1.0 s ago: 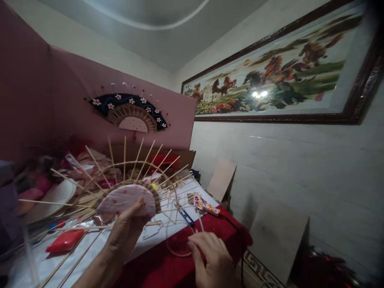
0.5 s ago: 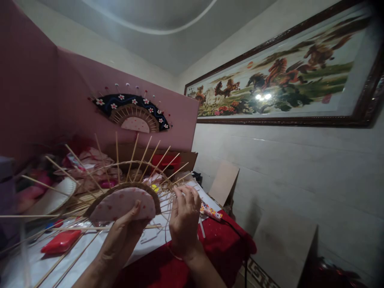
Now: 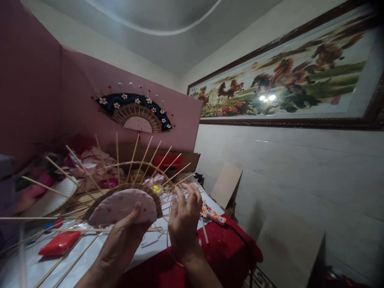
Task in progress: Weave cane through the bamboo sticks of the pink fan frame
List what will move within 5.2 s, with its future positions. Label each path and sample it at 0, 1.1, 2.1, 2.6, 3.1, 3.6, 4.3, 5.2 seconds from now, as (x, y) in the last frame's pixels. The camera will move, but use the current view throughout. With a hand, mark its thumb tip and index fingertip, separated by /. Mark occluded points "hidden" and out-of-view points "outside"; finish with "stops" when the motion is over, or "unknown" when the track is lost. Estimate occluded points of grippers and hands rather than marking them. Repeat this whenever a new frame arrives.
pink fan frame with bamboo sticks and woven cane: (125, 198) (126, 201) (145, 196) (157, 200) (161, 195) (161, 200) (159, 204) (159, 205)
left hand: (142, 206)/(146, 198) (144, 206)/(143, 205) (137, 200)/(140, 193) (144, 203)/(143, 201) (141, 200)/(145, 204) (128, 200)/(128, 186) (122, 197)/(121, 186) (118, 192)/(120, 193)
right hand: (178, 200)/(175, 187) (181, 220)/(176, 234) (171, 207)/(168, 210) (169, 207)/(169, 207) (174, 204)/(174, 202) (175, 207)/(175, 209) (175, 209)/(175, 208) (172, 210)/(173, 209)

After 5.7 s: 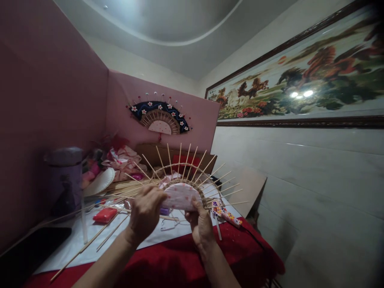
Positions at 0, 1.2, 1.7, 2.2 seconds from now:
left hand: (164, 197)/(168, 201) (168, 164)/(170, 167) (237, 218)/(238, 234) (212, 236)/(212, 245)

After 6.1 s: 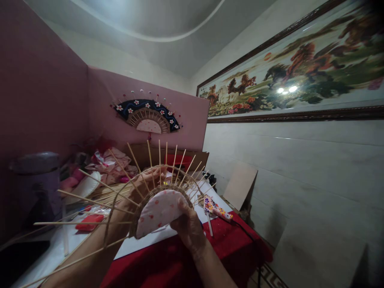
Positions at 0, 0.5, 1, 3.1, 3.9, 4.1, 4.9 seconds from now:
pink fan frame with bamboo sticks and woven cane: (159, 202) (157, 205) (165, 189) (181, 188) (175, 185) (163, 192) (154, 200)
left hand: (163, 174)/(164, 169) (158, 179)/(161, 177) (160, 189)/(163, 192) (154, 195)/(148, 205) (154, 199)/(150, 204) (153, 200)/(149, 203) unknown
right hand: (179, 199)/(172, 197) (177, 202)/(170, 201) (180, 195)/(178, 196) (180, 199)/(182, 190) (185, 192)/(183, 196) (176, 194)/(174, 198) (163, 204)/(160, 207)

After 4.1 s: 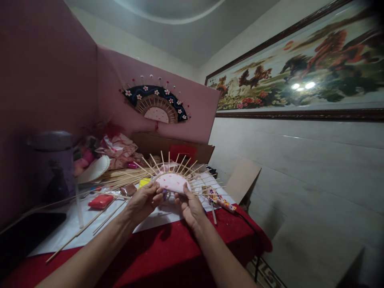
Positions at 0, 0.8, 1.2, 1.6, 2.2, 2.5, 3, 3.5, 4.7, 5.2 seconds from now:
pink fan frame with bamboo sticks and woven cane: (170, 178) (162, 186) stops
right hand: (183, 182)/(181, 186) (172, 189)/(168, 193) (172, 193)/(172, 201) (171, 195)/(174, 208) (173, 195)/(172, 195) (174, 193)/(174, 197) (173, 197)/(172, 200) (178, 194)/(175, 197) (180, 195)/(179, 206) (178, 193)/(175, 196)

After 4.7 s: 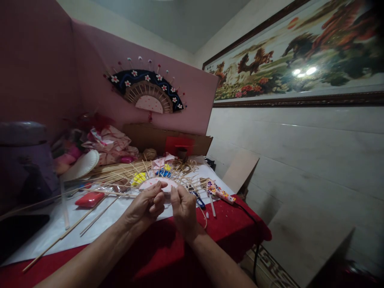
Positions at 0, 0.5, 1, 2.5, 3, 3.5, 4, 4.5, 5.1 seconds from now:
left hand: (163, 181)/(166, 186) (168, 184)/(166, 191) (171, 187)/(168, 198) (172, 190)/(172, 194) (170, 191)/(171, 194) (171, 191)/(170, 198) (171, 191)/(168, 195) (172, 188)/(169, 197) (172, 192)/(171, 203)
right hand: (175, 189)/(174, 201) (173, 188)/(170, 191) (172, 190)/(168, 194) (175, 192)/(171, 193) (171, 192)/(171, 194) (172, 190)/(171, 193) (172, 191)/(171, 193) (173, 188)/(168, 190) (168, 192)/(168, 188)

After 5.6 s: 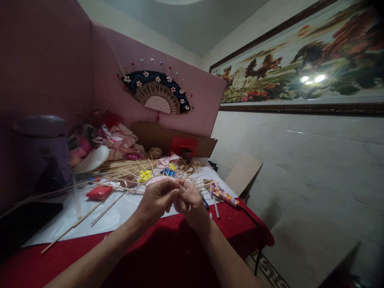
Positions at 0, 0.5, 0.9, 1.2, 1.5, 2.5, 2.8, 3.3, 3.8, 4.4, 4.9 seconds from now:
left hand: (182, 188)/(182, 191) (181, 192)/(184, 193) (180, 192)/(182, 197) (179, 185)/(178, 199) (177, 193)/(183, 196) (177, 185)/(179, 195) (178, 190)/(175, 202) (204, 240)/(195, 256) unknown
right hand: (180, 187)/(174, 185) (182, 193)/(175, 188) (180, 195)/(173, 187) (181, 186)/(178, 181) (181, 187)/(179, 177) (183, 186)/(181, 175) (186, 187)/(180, 176) (187, 180)/(189, 184) (190, 176)/(191, 185) (192, 181)/(190, 187) (190, 198)/(183, 202)

